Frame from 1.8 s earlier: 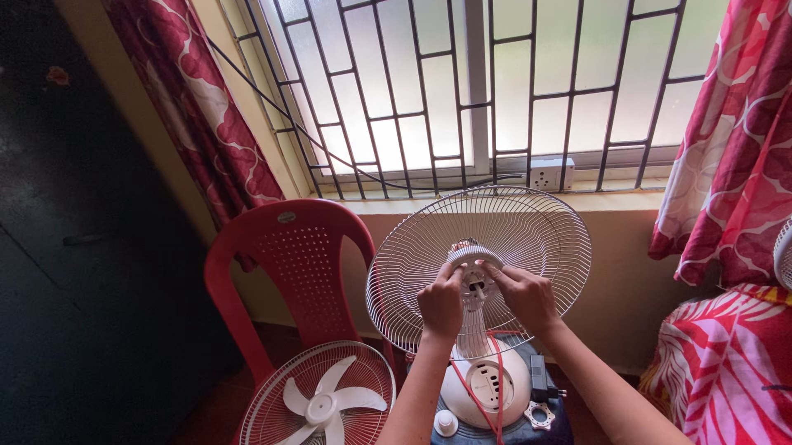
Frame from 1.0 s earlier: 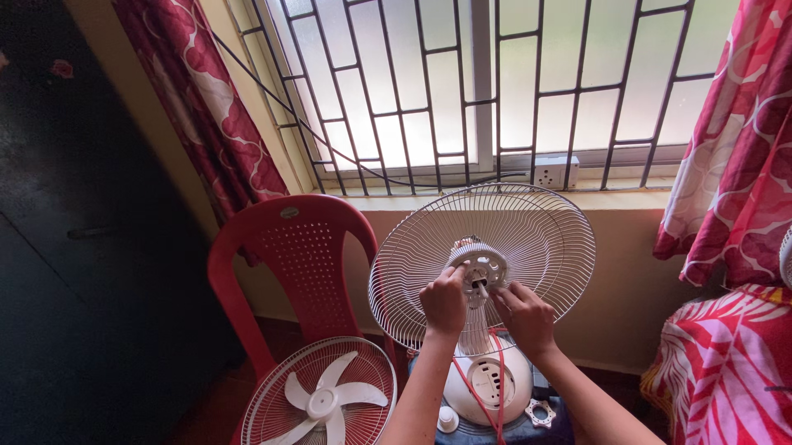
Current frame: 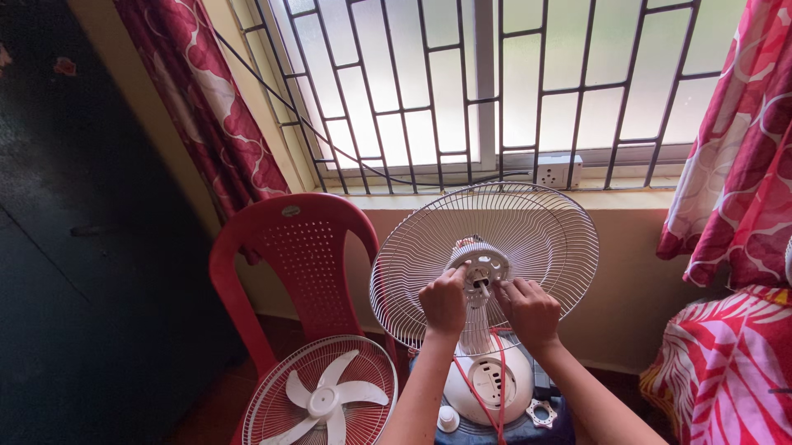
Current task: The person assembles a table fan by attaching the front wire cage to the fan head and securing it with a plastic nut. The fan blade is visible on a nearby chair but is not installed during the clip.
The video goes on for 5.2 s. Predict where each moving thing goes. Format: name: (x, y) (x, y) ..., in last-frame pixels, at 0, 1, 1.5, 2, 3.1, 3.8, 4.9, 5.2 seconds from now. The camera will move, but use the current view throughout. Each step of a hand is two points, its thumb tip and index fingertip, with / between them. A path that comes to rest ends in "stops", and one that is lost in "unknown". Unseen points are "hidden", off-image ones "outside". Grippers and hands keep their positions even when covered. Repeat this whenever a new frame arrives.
right hand: (496, 287)/(505, 286) (491, 274)/(497, 269) (492, 272)/(486, 260) (485, 269)/(487, 263) (486, 287)/(487, 260) (481, 292)/(488, 261) (488, 307)/(492, 262) (484, 343)/(494, 313)

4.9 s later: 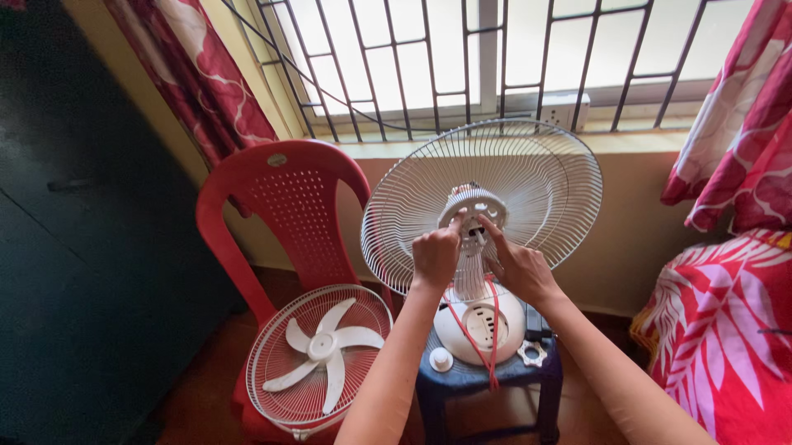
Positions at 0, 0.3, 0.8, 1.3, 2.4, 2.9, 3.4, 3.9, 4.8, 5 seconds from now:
white star-shaped plastic ring nut: (532, 354) (532, 354) (532, 354) (525, 350) (532, 278) (509, 261) (478, 243) (473, 237) stops
right hand: (483, 260)/(489, 214) (479, 295)/(490, 266) (524, 320)/(527, 313) (525, 360)/(524, 343) (541, 297)/(539, 255) (507, 281)/(520, 244) (475, 256)/(486, 228) (467, 251)/(476, 224) stops

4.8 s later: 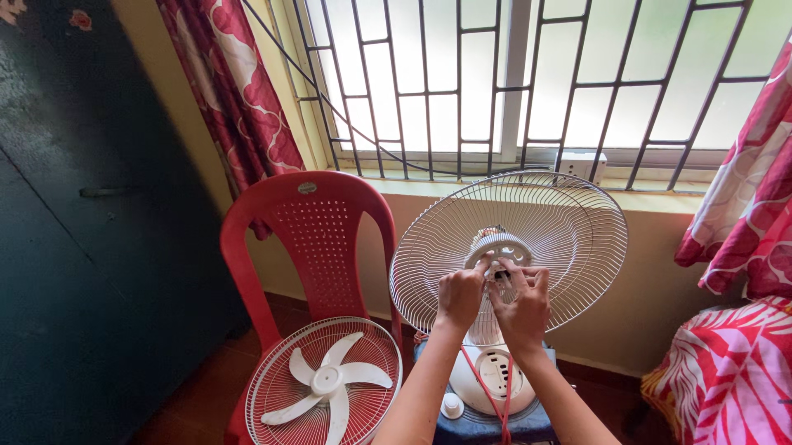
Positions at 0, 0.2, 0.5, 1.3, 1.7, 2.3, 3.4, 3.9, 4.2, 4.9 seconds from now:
right hand: (488, 284)/(503, 259) (488, 284)/(503, 258) (490, 283)/(504, 258) (487, 279)/(510, 258) (492, 287)/(498, 258) (491, 283)/(502, 257) (487, 279)/(518, 266) (494, 288)/(501, 270) (487, 285)/(506, 270) (492, 269)/(513, 276)

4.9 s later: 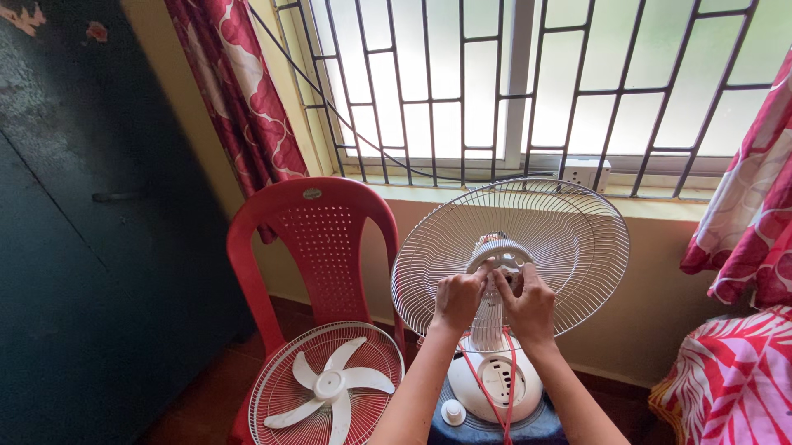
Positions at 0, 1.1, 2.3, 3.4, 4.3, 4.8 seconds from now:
right hand: (493, 273)/(515, 280) (488, 285)/(507, 265) (521, 269)/(501, 283) (490, 290)/(507, 269) stops

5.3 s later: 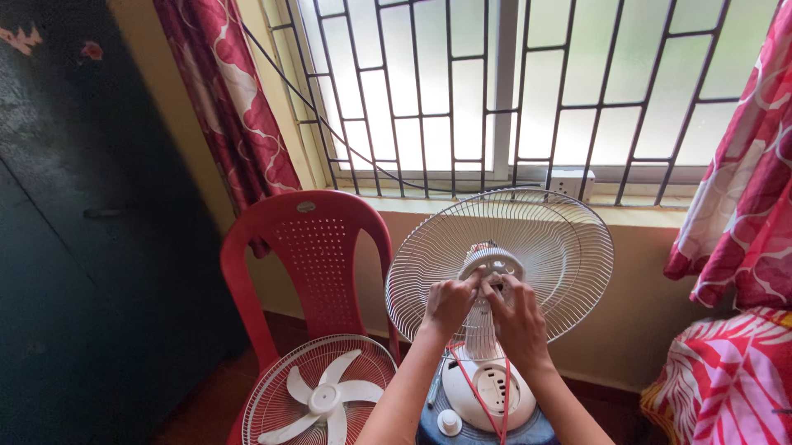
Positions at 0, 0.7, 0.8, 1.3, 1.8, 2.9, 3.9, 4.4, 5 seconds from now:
left hand: (480, 288)/(482, 267) (480, 292)/(481, 267) (479, 290)/(482, 266) (475, 287)/(479, 267) (468, 285)/(481, 265) (455, 245)/(445, 225) (467, 224)/(455, 208) stops
right hand: (490, 303)/(487, 281) (483, 299)/(490, 274) (482, 298)/(491, 272) (498, 278)/(504, 268) (503, 269)/(504, 266) (496, 268)/(501, 270) (495, 297)/(504, 267) (485, 304)/(489, 272) (480, 294)/(497, 270)

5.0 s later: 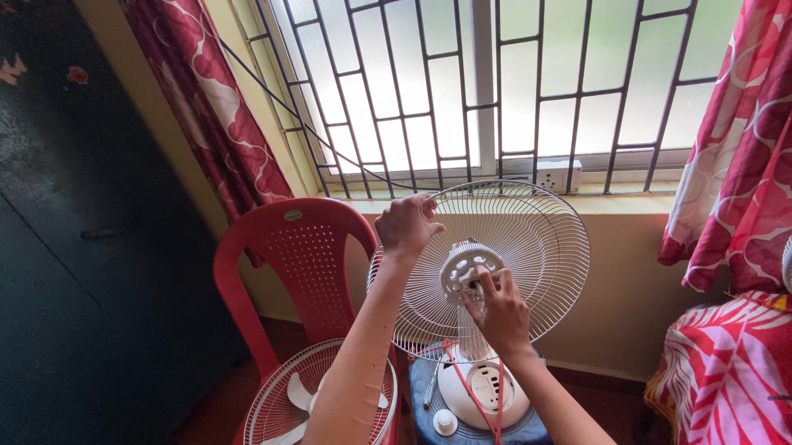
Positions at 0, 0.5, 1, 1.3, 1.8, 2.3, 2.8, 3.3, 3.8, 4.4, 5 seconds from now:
left hand: (444, 225)/(433, 211) (444, 225)/(432, 209) (444, 225)/(432, 209) (445, 226)/(432, 209) (445, 225)/(433, 209) (446, 225)/(434, 209) (445, 225)/(433, 209) (446, 225)/(433, 208) (437, 260)/(417, 257) (452, 291)/(453, 276) (452, 287)/(451, 276)
right hand: (463, 293)/(479, 269) (467, 295)/(469, 275) (466, 298)/(478, 271) (472, 296)/(468, 275) (467, 294)/(467, 268) (492, 285)/(498, 268) (488, 264)/(487, 260) (478, 265)/(480, 265) stops

